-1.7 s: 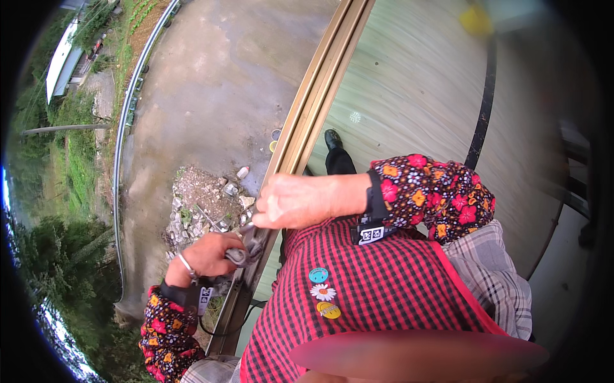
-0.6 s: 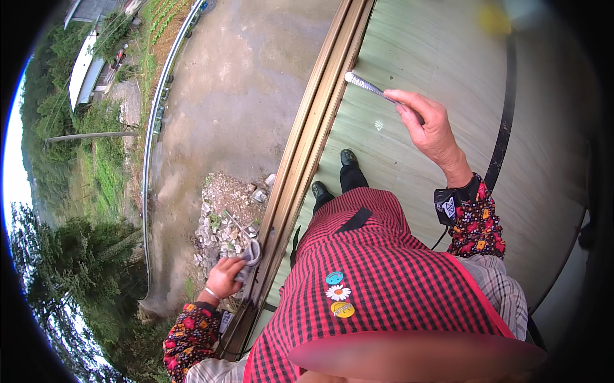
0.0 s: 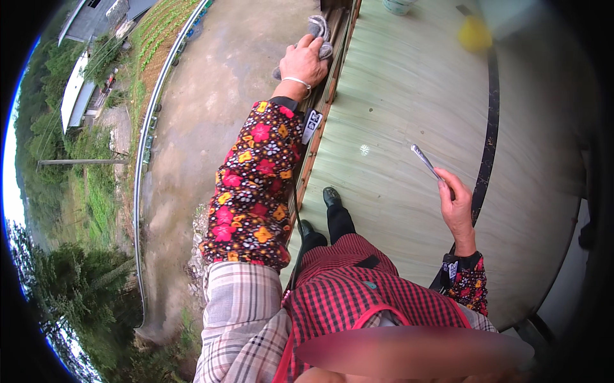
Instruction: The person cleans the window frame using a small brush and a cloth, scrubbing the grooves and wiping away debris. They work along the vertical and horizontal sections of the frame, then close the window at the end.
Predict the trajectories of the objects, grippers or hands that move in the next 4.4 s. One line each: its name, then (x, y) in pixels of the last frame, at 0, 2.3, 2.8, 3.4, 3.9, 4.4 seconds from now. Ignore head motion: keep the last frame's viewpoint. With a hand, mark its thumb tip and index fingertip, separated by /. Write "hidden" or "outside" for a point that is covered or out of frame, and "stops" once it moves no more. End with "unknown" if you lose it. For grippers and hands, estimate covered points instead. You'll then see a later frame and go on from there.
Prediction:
gray cleaning cloth: (318, 40) (186, 269) (298, 195) (322, 209) (325, 217) (288, 314)
small metal cleaning tool: (427, 163) (374, 148) (341, 170) (336, 192) (338, 200) (293, 298)
left hand: (319, 58)/(319, 41) (191, 277)/(188, 270) (298, 221)/(301, 200) (318, 232)/(320, 214) (320, 242)/(321, 230) (281, 326)/(282, 315)
right hand: (440, 180)/(436, 168) (397, 167)/(387, 154) (370, 176)/(355, 167) (359, 194)/(358, 192) (360, 204)/(357, 200) (309, 295)/(309, 289)

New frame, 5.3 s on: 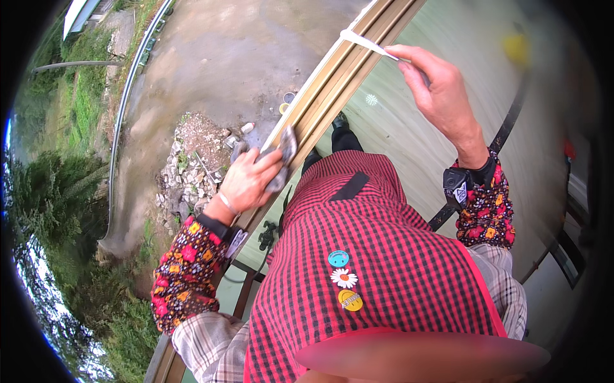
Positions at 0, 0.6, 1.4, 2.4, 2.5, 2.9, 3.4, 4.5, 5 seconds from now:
gray cleaning cloth: (280, 158) (318, 16) (387, 89) (290, 210) (289, 208) (367, 81) (280, 177) outside (284, 144)
small metal cleaning tool: (372, 46) (423, 35) (403, 70) (304, 194) (298, 197) (412, 71) (417, 62) (471, 98) (436, 71)
left hand: (270, 185)/(278, 165) (304, 38)/(312, 17) (375, 98)/(387, 85) (284, 212)/(284, 206) (280, 213)/(277, 207) (349, 97)/(365, 75) (264, 202)/(278, 185) outside (282, 166)/(291, 142)
right hand: (403, 64)/(392, 50) (448, 63)/(440, 45) (422, 74)/(418, 70) (327, 185)/(328, 182) (316, 191)/(314, 187) (430, 89)/(421, 77) (438, 84)/(432, 72) (475, 118)/(475, 108) (447, 91)/(446, 81)

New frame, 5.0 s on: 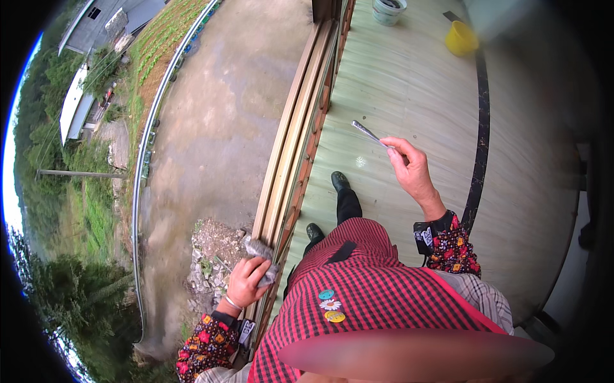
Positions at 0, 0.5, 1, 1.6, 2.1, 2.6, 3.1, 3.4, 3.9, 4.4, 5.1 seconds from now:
gray cleaning cloth: (261, 259) (268, 96) (324, 77) (346, 74) (347, 72) (345, 68) (345, 72) (347, 67) (349, 71) (347, 77) (339, 64)
small metal cleaning tool: (372, 136) (380, 119) (346, 63) (354, 61) (361, 59) (358, 55) (358, 55) (358, 55) (358, 54) (369, 57) (362, 52)
left hand: (267, 276)/(266, 256) (278, 113)/(262, 82) (320, 99)/(321, 75) (347, 92)/(342, 70) (348, 86)/(344, 66) (346, 81)/(342, 64) (353, 83)/(347, 69) (350, 78)/(345, 72) (348, 83)/(345, 72) (345, 91)/(343, 76) (339, 77)/(337, 61)
right hand: (391, 150)/(385, 140) (399, 134)/(393, 123) (372, 77)/(368, 71) (363, 68)/(362, 66) (383, 71)/(381, 67) (378, 69)/(377, 65) (360, 69)/(359, 66) (359, 63)/(359, 61) (373, 61)/(371, 59) (388, 68)/(387, 65) (384, 66)/(375, 57)

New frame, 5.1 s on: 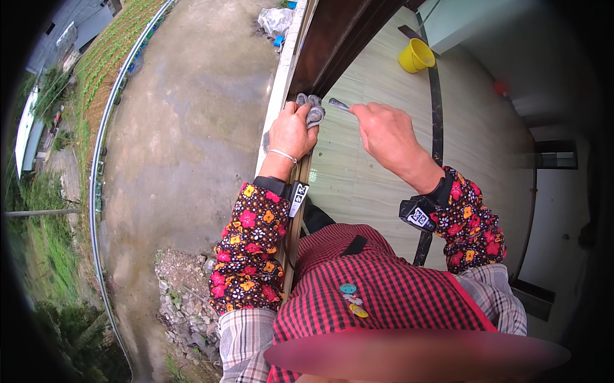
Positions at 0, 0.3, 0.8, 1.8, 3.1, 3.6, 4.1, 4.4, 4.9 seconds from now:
gray cleaning cloth: (312, 109) (322, 113) (327, 108) (318, 108) (340, 123) (338, 127) (338, 125) (342, 131) (267, 270)
small metal cleaning tool: (342, 106) (336, 110) (338, 108) (342, 106) hidden (356, 113) (344, 154) (335, 182) (320, 230)
left hand: (313, 124)/(310, 106) (321, 130)/(319, 109) (332, 118)/(329, 109) (318, 125)/(316, 104) (335, 143)/(338, 126) (332, 139)/(336, 126) (330, 135)/(333, 120) (335, 139)/(336, 128) (270, 271)/(275, 255)
right hand: (364, 121)/(356, 112) (352, 121)/(350, 117) (340, 108)/(341, 108) (363, 119)/(362, 115) (363, 124)/(362, 120) (373, 123)/(368, 116) (354, 113)/(354, 110) (352, 115)/(351, 113) (345, 218)/(333, 218)

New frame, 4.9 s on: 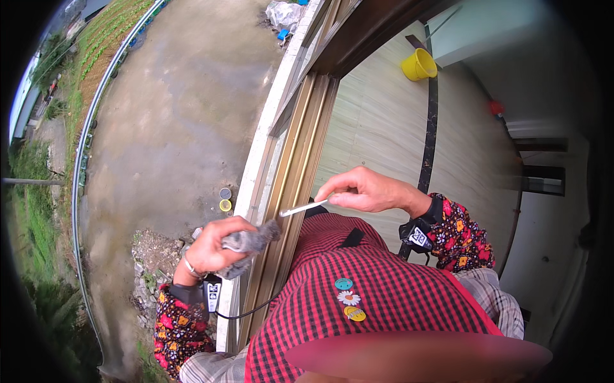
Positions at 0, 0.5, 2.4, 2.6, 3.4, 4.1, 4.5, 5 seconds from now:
gray cleaning cloth: (246, 245) (304, 69) (311, 118) (321, 105) (310, 114) (310, 113) (295, 171) (221, 169)
small metal cleaning tool: (306, 207) (348, 146) hidden hidden hidden hidden hidden (321, 140)
left hand: (248, 247)/(255, 230) (305, 85)/(307, 65) (304, 132)/(310, 109) (315, 120)/(317, 106) (316, 114)/(313, 107) (313, 120)/(313, 105) (286, 187)/(292, 173) (226, 178)/(230, 157)
right hand: (334, 196)/(322, 196) (367, 158)/(357, 149) (328, 98)/(328, 96) (331, 91)/(331, 90) (321, 99)/(321, 100) (324, 101)/(325, 100) (327, 140)/(326, 136) (350, 145)/(339, 139)

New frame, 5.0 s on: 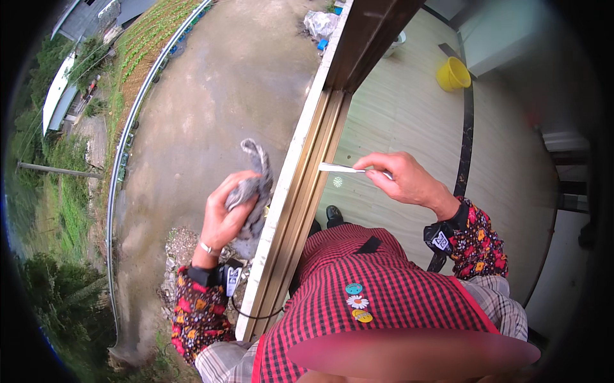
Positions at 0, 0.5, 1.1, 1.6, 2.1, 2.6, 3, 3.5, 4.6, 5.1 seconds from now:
gray cleaning cloth: (249, 193) (344, 132) (235, 160) (243, 308) (272, 207) (199, 331) (305, 240) (327, 249) outside (312, 276)
small metal cleaning tool: (345, 169) (385, 151) (386, 156) (368, 154) (327, 164) (318, 157) (315, 206) (336, 217) (249, 379) (320, 263)
left hand: (254, 202)/(258, 183) (341, 158)/(343, 142) (238, 165)/(237, 149) (252, 316)/(245, 305) (268, 233)/(263, 214) (208, 335)/(200, 329) (310, 255)/(307, 237) (329, 264)/(326, 248) outside (325, 283)/(311, 274)
right hand: (373, 175)/(362, 169) (405, 164)/(398, 155) (406, 167)/(398, 159) (390, 162)/(381, 155) (357, 166)/(342, 159) (349, 163)/(334, 155) (343, 191)/(329, 192) (347, 208)/(342, 208) (255, 369)/(251, 368) (326, 252)/(319, 251)

